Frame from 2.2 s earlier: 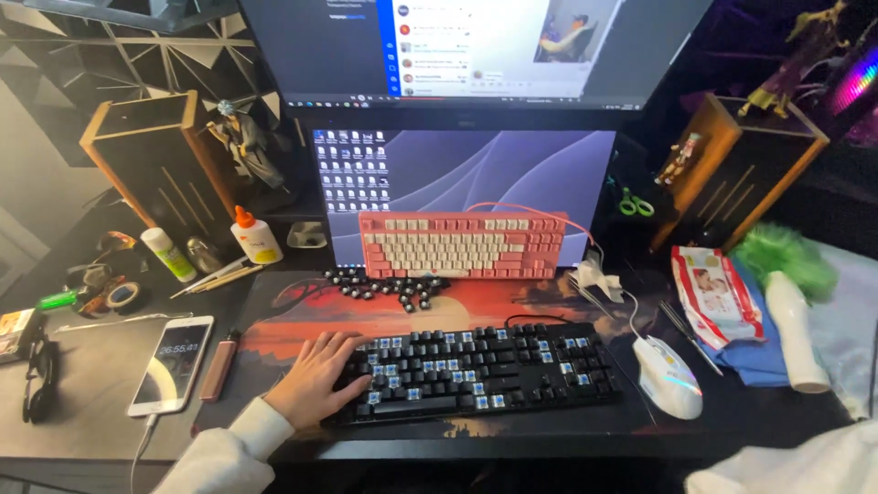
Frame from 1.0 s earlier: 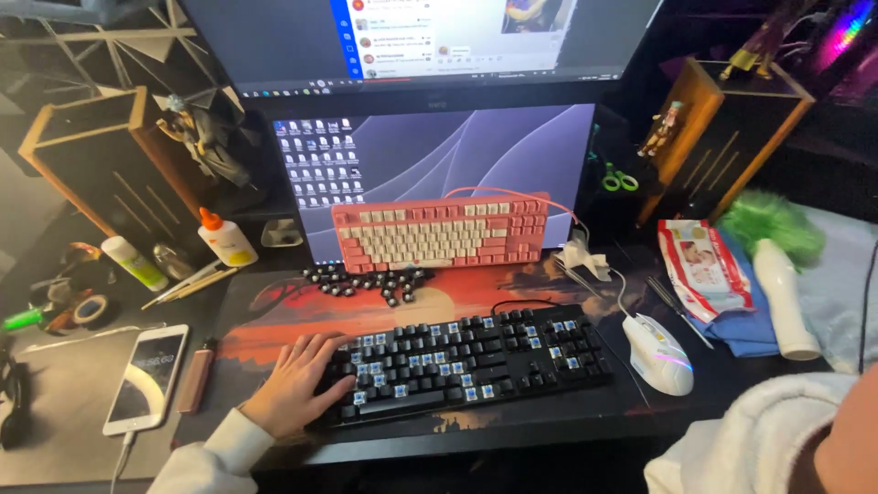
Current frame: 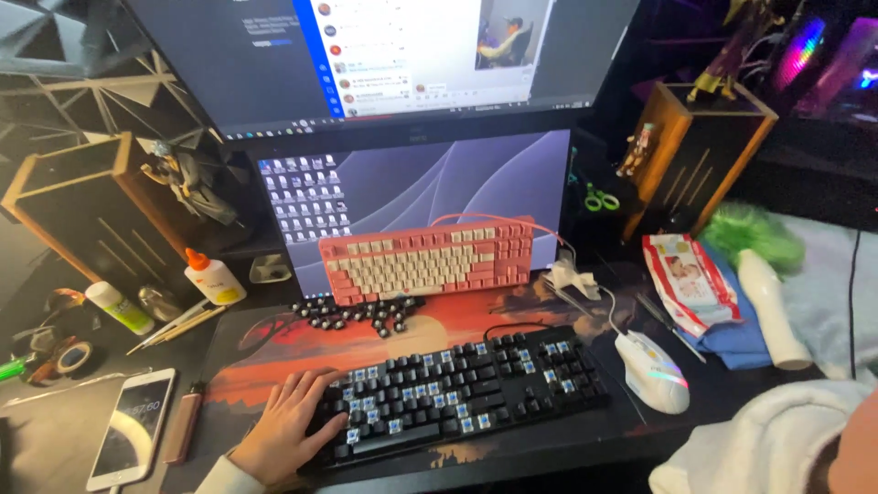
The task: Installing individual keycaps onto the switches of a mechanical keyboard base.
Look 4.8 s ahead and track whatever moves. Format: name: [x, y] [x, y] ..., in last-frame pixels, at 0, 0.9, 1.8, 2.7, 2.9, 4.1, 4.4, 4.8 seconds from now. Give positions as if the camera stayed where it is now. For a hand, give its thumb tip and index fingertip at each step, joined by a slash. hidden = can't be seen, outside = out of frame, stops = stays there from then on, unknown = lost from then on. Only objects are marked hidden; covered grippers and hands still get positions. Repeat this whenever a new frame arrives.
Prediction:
black keycap: hidden hidden hidden hidden hidden [335, 351] [327, 373] [328, 391]
left hand: [349, 415]/[350, 376] [352, 416]/[349, 385] [352, 416]/[347, 395] [354, 416]/[348, 394] [355, 393]/[345, 384] [336, 363]/[331, 358] [324, 380]/[313, 390] [322, 401]/[313, 407]
right hand: [713, 306]/[705, 210] [641, 373]/[645, 337] [644, 372]/[666, 343] [645, 370]/[653, 336] [647, 370]/[652, 336] [643, 367]/[645, 338] [647, 364]/[645, 336] [545, 354]/[542, 325]

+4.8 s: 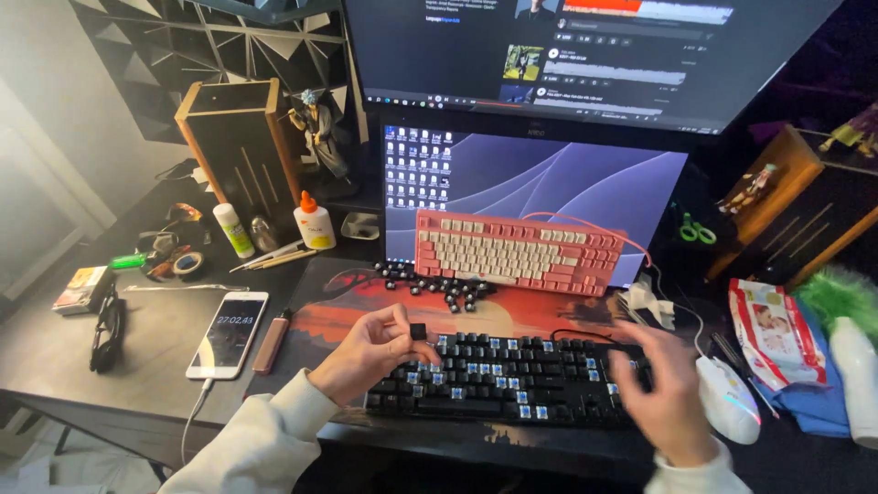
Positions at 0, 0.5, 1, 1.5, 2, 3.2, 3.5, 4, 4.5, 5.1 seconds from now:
black keycap: hidden hidden hidden hidden [390, 286] [401, 319] [402, 322] [412, 338] [499, 329] [513, 381]
left hand: [414, 338]/[402, 342] [419, 335]/[414, 338] [388, 323]/[398, 322] [386, 329]/[395, 333] [377, 322]/[387, 311] [400, 328]/[401, 307] [406, 331]/[398, 317] [415, 347]/[395, 341] [426, 359]/[413, 348] [413, 341]/[405, 342]
right hand: [618, 354]/[623, 325] [418, 339]/[411, 326] [421, 338]/[418, 321] [415, 346]/[409, 323] [392, 301]/[380, 286] [411, 320]/[403, 287] [425, 316]/[407, 295] [419, 348]/[409, 329] [500, 344]/[495, 330] [517, 386]/[514, 378]

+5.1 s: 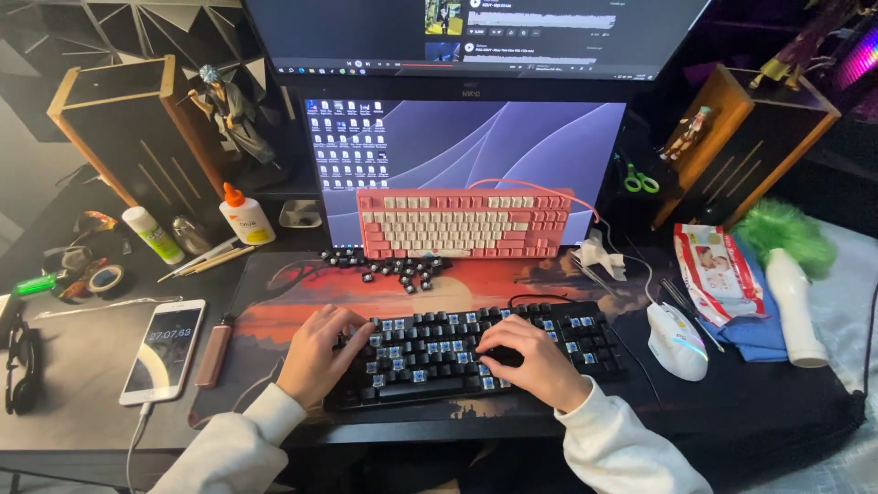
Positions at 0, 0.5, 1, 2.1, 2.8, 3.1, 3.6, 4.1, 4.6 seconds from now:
black keycap: hidden hidden hidden [433, 286] [455, 298] [474, 304] [509, 287] [504, 311] hidden
right hand: [481, 360]/[478, 352] [480, 364]/[480, 360] [479, 367]/[479, 362] [436, 290]/[418, 276] [454, 310]/[449, 286] [476, 314]/[463, 294] [509, 297]/[502, 276] [509, 316]/[505, 307] [482, 296]/[485, 295]

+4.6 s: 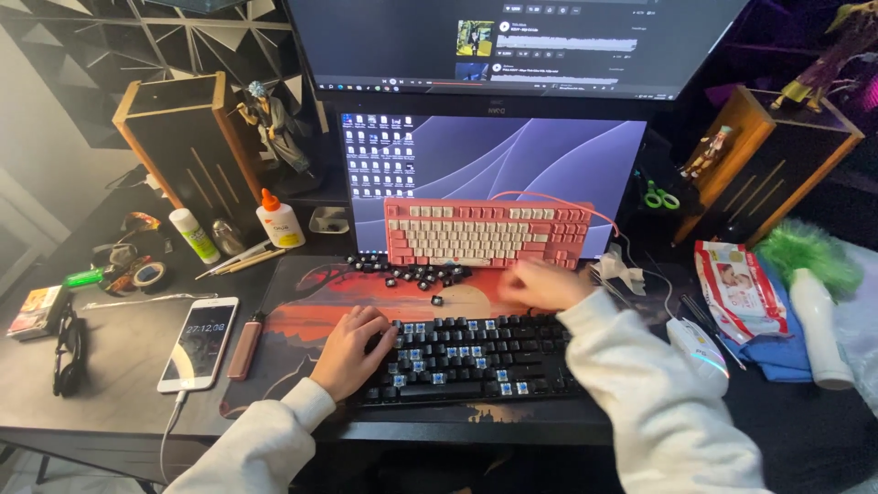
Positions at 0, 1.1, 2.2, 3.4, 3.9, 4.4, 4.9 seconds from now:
black keycap: hidden [467, 302] [502, 382] [506, 389] [505, 389] [504, 388] hidden
right hand: [503, 305]/[506, 303] [473, 311]/[460, 289] [500, 396]/[508, 384] [510, 398]/[505, 387] [508, 396]/[508, 392] [508, 397]/[506, 393] [482, 364]/[500, 369]

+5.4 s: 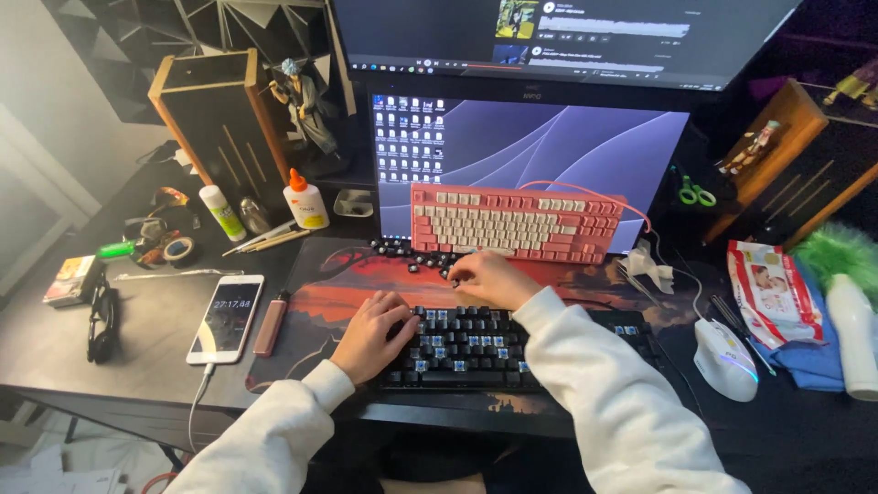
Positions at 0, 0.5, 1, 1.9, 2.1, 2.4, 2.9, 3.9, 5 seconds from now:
black keycap: [454, 284] [463, 310] [465, 312] [638, 336] [624, 348] [614, 351] [616, 351] hidden hidden
black keycap: hidden hidden hidden hidden hidden hidden hidden [469, 263] [483, 295]
left hand: [419, 319]/[408, 330] [418, 318]/[407, 331] [402, 302]/[405, 318] stops
right hand: [460, 293]/[453, 284] [468, 315]/[453, 299] [466, 317]/[458, 296] [640, 351]/[636, 330] [629, 357]/[624, 342] [627, 361]/[617, 347] [630, 359]/[618, 366] [464, 279]/[463, 266] [475, 310]/[465, 275]

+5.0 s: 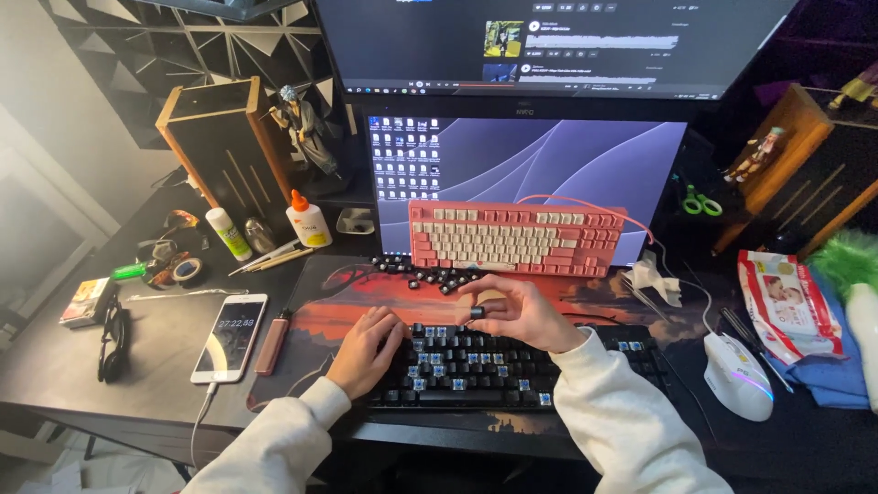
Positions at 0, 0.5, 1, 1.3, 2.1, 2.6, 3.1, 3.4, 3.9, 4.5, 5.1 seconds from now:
black keycap: [477, 313] [478, 310] [497, 356] [499, 367] [504, 375] [503, 375] [506, 367] [503, 366] [501, 372] hidden hidden
right hand: [470, 328]/[459, 293] [478, 317]/[473, 305] [503, 362]/[492, 346] [504, 373]/[493, 365] [506, 392]/[496, 370] [505, 391]/[494, 368] [506, 381]/[504, 361] [502, 378]/[499, 359] [502, 380]/[496, 369] [487, 299]/[483, 285] [471, 286]/[470, 279]

